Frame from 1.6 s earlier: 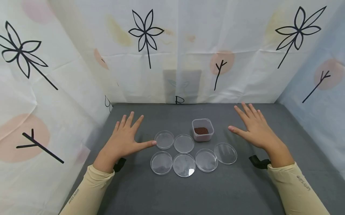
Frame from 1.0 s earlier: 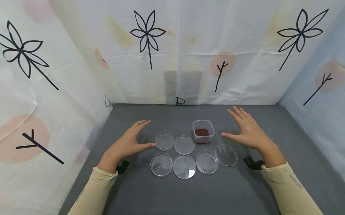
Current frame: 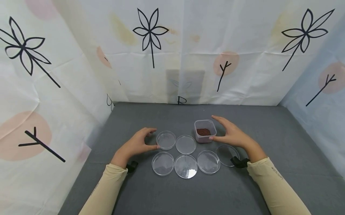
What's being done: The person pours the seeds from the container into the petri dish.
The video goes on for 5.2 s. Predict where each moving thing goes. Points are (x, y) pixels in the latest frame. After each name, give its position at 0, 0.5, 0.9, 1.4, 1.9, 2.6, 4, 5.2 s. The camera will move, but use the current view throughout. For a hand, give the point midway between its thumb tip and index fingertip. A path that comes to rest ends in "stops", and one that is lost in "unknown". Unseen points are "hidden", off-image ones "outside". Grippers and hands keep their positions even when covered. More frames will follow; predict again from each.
clear square plastic seed container: (205, 131) (205, 131) (205, 131) (201, 127) (183, 123) (173, 126) (168, 131) (168, 130)
right hand: (211, 127) (209, 128) (208, 129) (202, 126) (185, 124) (173, 127) (167, 130) (168, 130)

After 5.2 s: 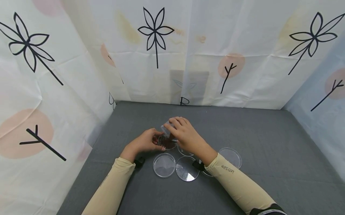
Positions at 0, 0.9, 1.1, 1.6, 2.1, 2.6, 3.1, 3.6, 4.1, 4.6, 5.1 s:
clear square plastic seed container: (170, 131) (172, 130) (176, 127) (209, 124) (215, 129) stops
clear petri dish lid: (187, 148) (187, 148) (187, 148) (187, 148) (187, 148) (187, 148) (187, 148) (188, 146) (189, 141) (186, 135) (179, 140)
right hand: (170, 131) (173, 129) (178, 126) (210, 122) (217, 127) (206, 124) (189, 145) (192, 147) (189, 141) (184, 134) (177, 142)

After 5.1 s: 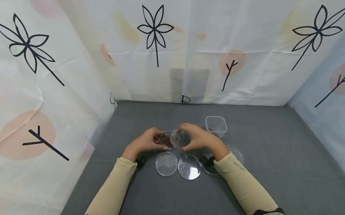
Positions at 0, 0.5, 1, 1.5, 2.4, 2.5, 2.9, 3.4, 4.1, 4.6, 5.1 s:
clear square plastic seed container: (216, 127) (216, 127) (216, 127) (216, 127) (216, 127) (216, 127) (216, 127) (216, 127) (216, 127) (216, 129) (209, 129)
clear petri dish lid: (180, 139) (174, 141) (171, 140) stops
left hand: (165, 140) (165, 141) (165, 141) (164, 141) (163, 141) (164, 142) (160, 143) (156, 153) (163, 165) stops
right hand: (179, 141) (174, 144) (171, 142) (170, 142) (171, 140) (175, 139) (203, 130) (216, 130) (219, 124) (219, 126) (210, 130)

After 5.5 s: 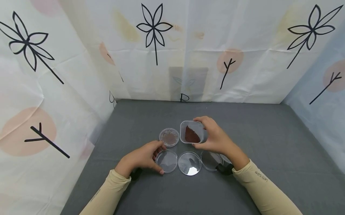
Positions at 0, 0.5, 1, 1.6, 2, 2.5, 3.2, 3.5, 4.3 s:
clear square plastic seed container: (192, 132) (182, 142) (178, 144) (174, 145) (173, 145) (172, 145) (188, 131) (202, 128) (210, 128)
right hand: (193, 133) (180, 142) (176, 145) (172, 148) (171, 150) (171, 149) (189, 132) (203, 127) (212, 122)

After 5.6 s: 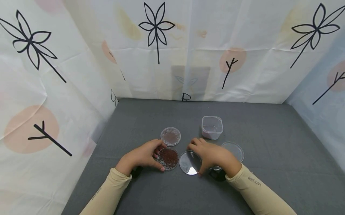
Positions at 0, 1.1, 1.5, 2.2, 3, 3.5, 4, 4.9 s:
clear petri dish lid: (191, 162) (187, 151) (186, 149) (181, 150) (172, 158) (169, 159) stops
right hand: (193, 164) (185, 150) (185, 149) (178, 153) (172, 166) (169, 166) (168, 166) (204, 133)

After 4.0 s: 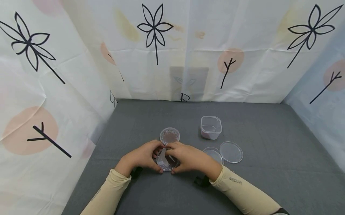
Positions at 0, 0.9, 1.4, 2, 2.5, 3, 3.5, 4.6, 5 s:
clear empty petri dish: (213, 158) (213, 158) (213, 158) (213, 158) (213, 158) (213, 158) (213, 158) (204, 153) (204, 153)
left hand: (163, 161) (165, 161) (175, 150) (204, 155) (214, 158) (213, 157) (212, 157) (204, 152) (204, 153)
right hand: (168, 166) (203, 133) (212, 126) (214, 125) (214, 125) (213, 125) (213, 126) (213, 127) (212, 131)

